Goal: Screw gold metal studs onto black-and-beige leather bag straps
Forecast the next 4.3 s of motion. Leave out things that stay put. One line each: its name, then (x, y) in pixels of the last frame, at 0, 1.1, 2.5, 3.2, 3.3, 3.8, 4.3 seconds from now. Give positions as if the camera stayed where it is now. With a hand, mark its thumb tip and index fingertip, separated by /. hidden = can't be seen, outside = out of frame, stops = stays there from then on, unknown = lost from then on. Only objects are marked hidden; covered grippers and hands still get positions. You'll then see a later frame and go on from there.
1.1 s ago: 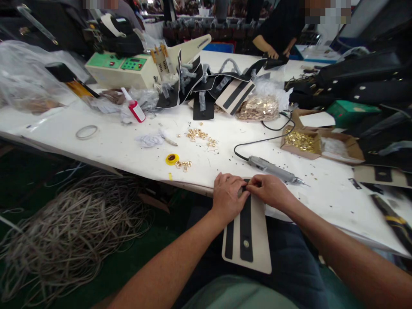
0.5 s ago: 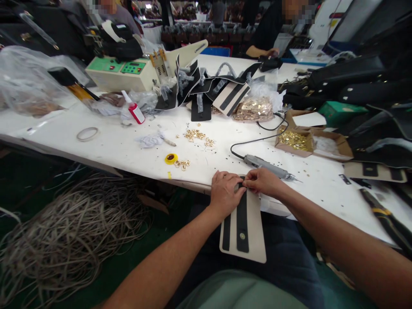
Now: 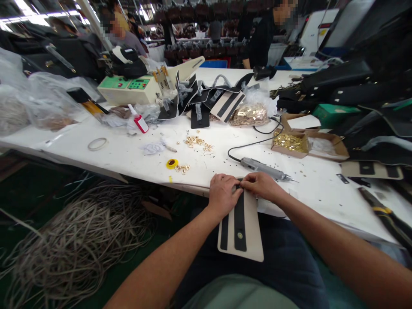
gray corded electric screwdriver: (265, 169) (270, 157) (252, 161) (267, 167) (275, 173) (293, 182) (293, 182)
left hand: (242, 190)/(241, 184) (243, 189)/(242, 184) (243, 190)/(241, 186) (243, 190)/(242, 186) (243, 190)/(242, 186) (241, 191)/(240, 184) (232, 208)/(234, 198)
right hand: (242, 183)/(244, 188) (246, 160)/(252, 166) (237, 168)/(241, 174) (263, 171)/(268, 165) (270, 174)/(273, 167) (254, 221)/(244, 217) (238, 255)/(227, 242)

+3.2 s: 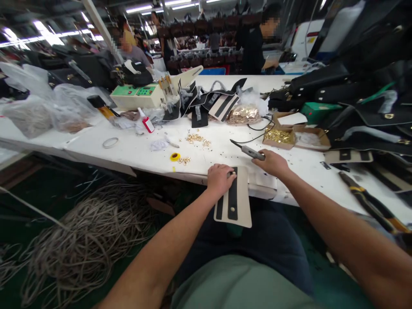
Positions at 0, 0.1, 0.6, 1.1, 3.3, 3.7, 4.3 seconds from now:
black-and-beige leather panel with wrapped handle: (233, 197) (233, 197) (235, 199) (227, 187) (230, 184) (235, 183) (234, 174)
gray corded electric screwdriver: (254, 154) (260, 159) (267, 164) stops
left hand: (236, 175)/(235, 172) (235, 175)/(235, 172) (233, 175)/(233, 170) (221, 179)/(225, 176) (218, 175)/(221, 177) (226, 175)/(235, 177) (231, 179)/(235, 185)
right hand: (253, 159)/(258, 155) (259, 162)/(263, 157) (242, 196)/(235, 196) (225, 214)/(217, 205) (245, 185)/(245, 172) (248, 179)/(239, 187) (243, 199)/(244, 192)

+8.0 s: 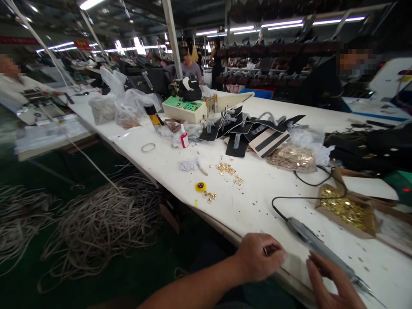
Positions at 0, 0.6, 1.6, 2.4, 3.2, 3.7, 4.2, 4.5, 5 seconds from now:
black-and-beige leather panel with wrapped handle: (272, 125) (272, 125) (272, 125) (272, 125) (272, 125) (272, 123) (291, 152) (259, 256) (217, 304)
left hand: (285, 256)/(286, 256) (250, 229)/(253, 232) (254, 223)/(253, 228) (253, 226)/(254, 231) unknown
right hand: (302, 264)/(303, 254) (256, 223)/(256, 219) (261, 222)/(256, 220) (260, 225)/(256, 224) (263, 147)/(266, 143) (277, 128)/(277, 129) (323, 138)/(321, 141) (286, 216)/(289, 230) (234, 256)/(235, 270)

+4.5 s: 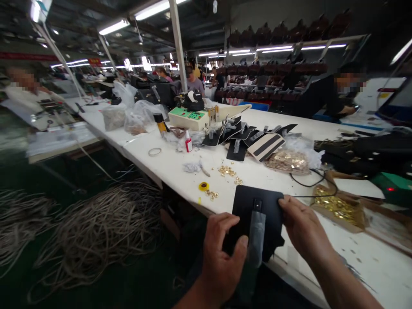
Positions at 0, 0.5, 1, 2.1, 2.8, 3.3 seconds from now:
black-and-beige leather panel with wrapped handle: (256, 232) (221, 281) (204, 266) (207, 263) (227, 264) (236, 269)
small gold metal stud fitting: hidden hidden hidden (222, 198) (226, 242) hidden
left hand: (239, 238)/(239, 222) (215, 254)/(213, 237) (203, 247)/(205, 242) (205, 243)/(206, 237) (223, 250)/(222, 244) (229, 254)/(228, 247)
right hand: (278, 200)/(281, 212) (236, 238)/(237, 251) (216, 199)/(217, 197) (223, 198)/(224, 200) (229, 246)/(227, 245) (237, 257)/(236, 256)

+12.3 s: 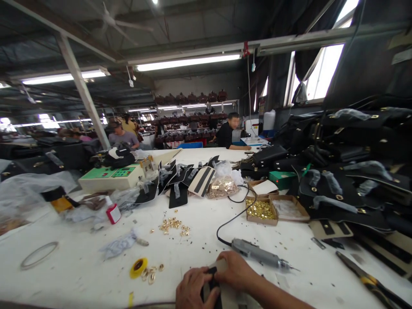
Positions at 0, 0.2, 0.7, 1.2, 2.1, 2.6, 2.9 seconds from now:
right hand: (219, 278)/(216, 270) (221, 271)/(218, 264) (237, 255)/(244, 265) (251, 253)/(244, 242) (258, 259)/(249, 245) stops

